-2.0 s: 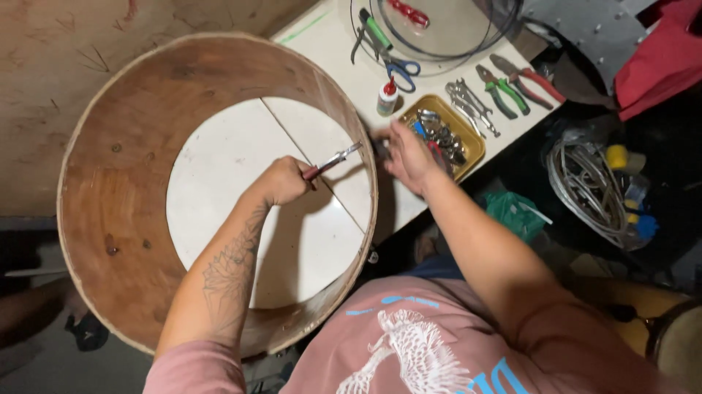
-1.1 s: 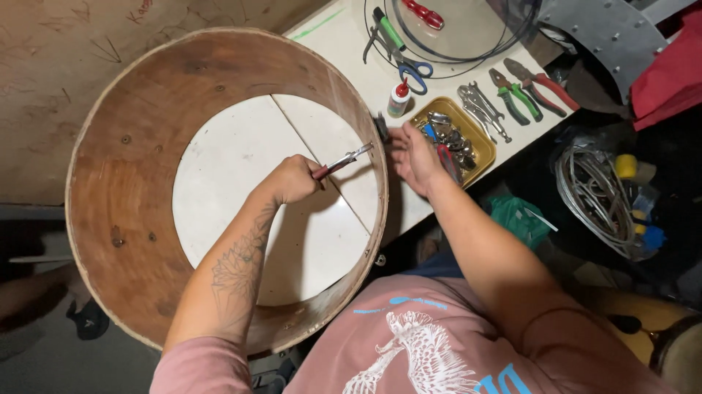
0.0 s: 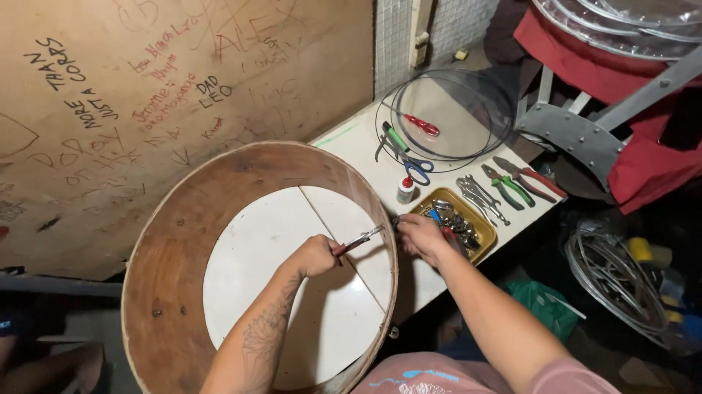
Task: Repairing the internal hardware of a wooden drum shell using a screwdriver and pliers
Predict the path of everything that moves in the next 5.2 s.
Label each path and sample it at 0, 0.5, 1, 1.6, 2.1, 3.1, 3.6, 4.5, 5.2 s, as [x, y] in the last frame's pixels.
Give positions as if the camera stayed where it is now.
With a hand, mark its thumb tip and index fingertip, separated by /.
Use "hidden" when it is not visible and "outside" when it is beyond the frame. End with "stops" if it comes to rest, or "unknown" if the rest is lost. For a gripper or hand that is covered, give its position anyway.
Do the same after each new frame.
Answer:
chrome drum lug: [396, 222] [393, 228] [385, 224] [391, 225] [380, 207] [394, 219] [390, 218] [408, 241] [397, 230]
right hand: [400, 225]/[399, 217] [396, 229]/[395, 226] [390, 227]/[390, 212] [396, 226]/[393, 225] [385, 212]/[383, 208] [402, 221]/[388, 210] [394, 222]/[392, 210] [401, 231]/[396, 220] [377, 237]/[394, 218]

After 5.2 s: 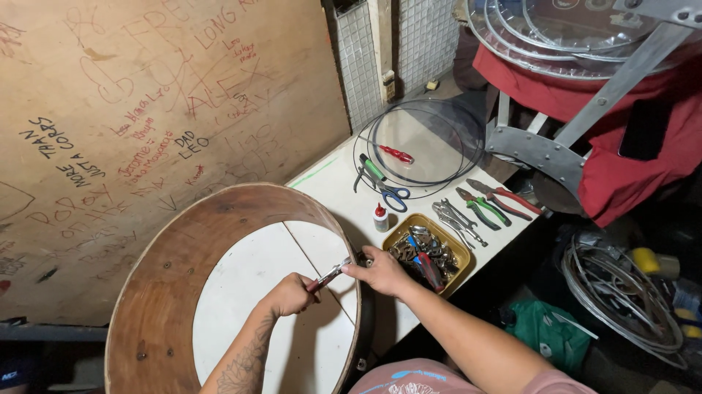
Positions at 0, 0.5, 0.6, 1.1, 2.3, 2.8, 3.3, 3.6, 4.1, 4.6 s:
slip-joint pliers with dark red handles: [327, 279] [316, 279] [296, 285] [315, 281] [328, 285] stops
left hand: [310, 300]/[318, 299] [304, 307]/[310, 304] [296, 305]/[294, 308] [320, 300]/[317, 300] [347, 257]/[357, 261] [344, 256]/[354, 259] [349, 253]/[353, 264] [350, 252]/[352, 256] [344, 256]/[344, 259] [328, 265]/[331, 256]
right hand: [343, 269]/[365, 249] [348, 264]/[364, 248] [350, 266]/[365, 248] [354, 271]/[368, 254] [351, 267]/[365, 253] [348, 269]/[362, 255] [350, 268]/[362, 255] [349, 266]/[362, 253] [349, 267]/[362, 254] [367, 261]/[367, 260]

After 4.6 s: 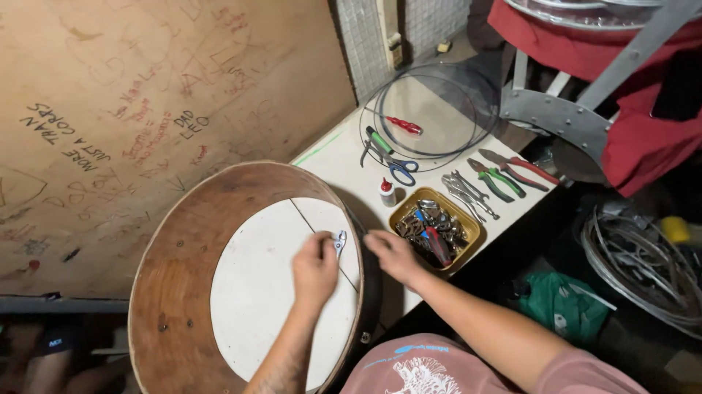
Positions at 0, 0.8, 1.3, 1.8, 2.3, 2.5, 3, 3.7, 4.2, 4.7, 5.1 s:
wooden drum shell: [251, 295] [251, 295] [251, 295] [251, 295] [251, 295] [251, 295] [251, 295] [251, 295] [251, 295] [251, 295] [264, 272]
slip-joint pliers with dark red handles: [339, 245] [339, 245] [339, 245] [339, 245] [334, 257] [334, 258] [302, 254] [443, 239] [443, 237] [446, 235] [452, 232]
left hand: [328, 242]/[332, 233] [411, 290]/[411, 271] [412, 286]/[413, 265] [329, 262]/[315, 254] [334, 289]/[322, 277] [335, 287]/[323, 280] [290, 286]/[307, 282] [463, 264]/[460, 273] [466, 278]/[459, 271] [325, 331]/[318, 317] [345, 386]/[327, 355]
right hand: [369, 237]/[370, 236] [407, 255]/[401, 268] [405, 258]/[402, 269] [457, 226]/[451, 218] [451, 215]/[467, 194] [481, 230]/[491, 214] [500, 256]/[500, 248] [447, 252]/[443, 252] [450, 246]/[447, 237] [458, 246]/[457, 231] [462, 248]/[469, 232]

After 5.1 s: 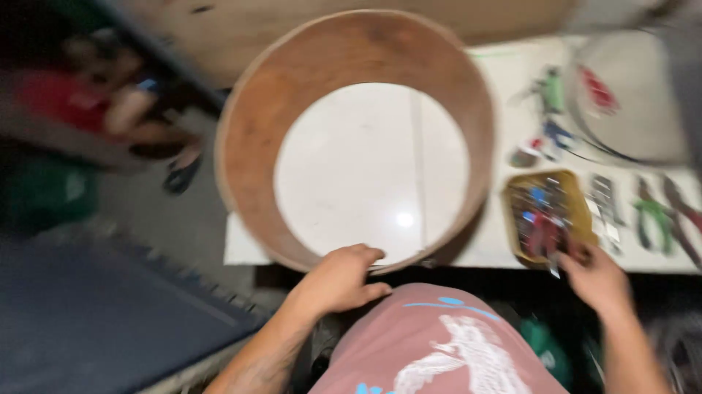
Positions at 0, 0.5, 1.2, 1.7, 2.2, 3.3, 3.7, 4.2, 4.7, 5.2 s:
wooden drum shell: [356, 142] [361, 135] [339, 125] [344, 127] [369, 135] [361, 140] [359, 140] [372, 138] [356, 140] [353, 136]
slip-joint pliers with dark red handles: [557, 232] [557, 235] [557, 235] [557, 235] [557, 208] [577, 222] [636, 210] [631, 195] [616, 209] [616, 209]
red and black screwdriver: [536, 232] [536, 232] [536, 232] [536, 232] [528, 213] [547, 220] [625, 204] [640, 182] [443, 158] [443, 170]
left hand: [386, 290]/[380, 253] [243, 210]/[231, 208] [270, 244]/[269, 244] [344, 272]/[325, 266] [407, 274]/[380, 278] [398, 279]/[377, 268] [395, 282]/[375, 267] [415, 255]/[403, 238] [446, 172]/[448, 152] [441, 180]/[444, 165]
right hand: [557, 253]/[573, 243] [448, 223]/[482, 202] [561, 183]/[561, 179] [565, 236]/[566, 232] [522, 233]/[533, 221] [547, 238]/[557, 218] [608, 213]/[629, 209] [621, 192]/[642, 185] [509, 184]/[543, 156] [489, 192]/[531, 154]

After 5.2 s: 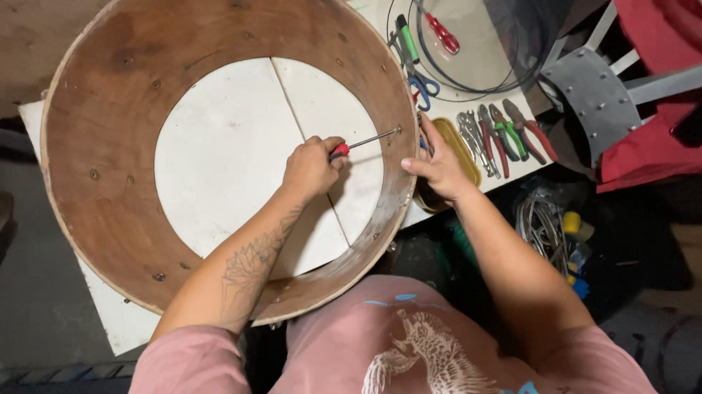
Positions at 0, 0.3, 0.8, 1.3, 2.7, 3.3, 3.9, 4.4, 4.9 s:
red and black screwdriver: [342, 150] [340, 149] [338, 141] [339, 139] [336, 137] [338, 144] [335, 140] [334, 131] [345, 160]
left hand: [344, 162]/[341, 145] [342, 162]/[339, 146] [326, 153]/[328, 134] [326, 153]/[325, 125] [303, 123]/[310, 135] [310, 127]/[315, 138] [311, 134]/[313, 133] [303, 120]/[300, 124] [360, 130]/[365, 123]

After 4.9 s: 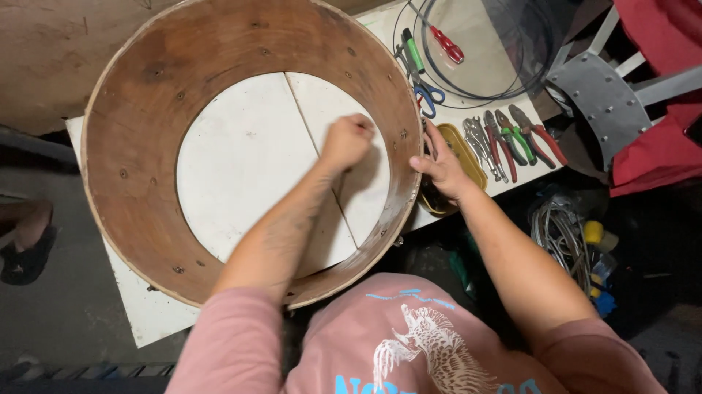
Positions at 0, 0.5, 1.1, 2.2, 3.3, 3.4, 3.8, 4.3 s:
wooden drum shell: [252, 152] [237, 159] stops
red and black screwdriver: [353, 159] [363, 185] [370, 185] stops
chrome drum lug: hidden [405, 135] [405, 156] [401, 125] [401, 129] stops
left hand: [367, 131]/[372, 125] [384, 142]/[384, 145] [384, 142]/[387, 151] stops
right hand: [412, 160]/[426, 117] [391, 170]/[413, 124] [406, 153]/[403, 149] [411, 115]/[402, 132] [415, 114]/[400, 113] [417, 128]/[400, 126] [415, 127]/[400, 129] [416, 108]/[400, 117]

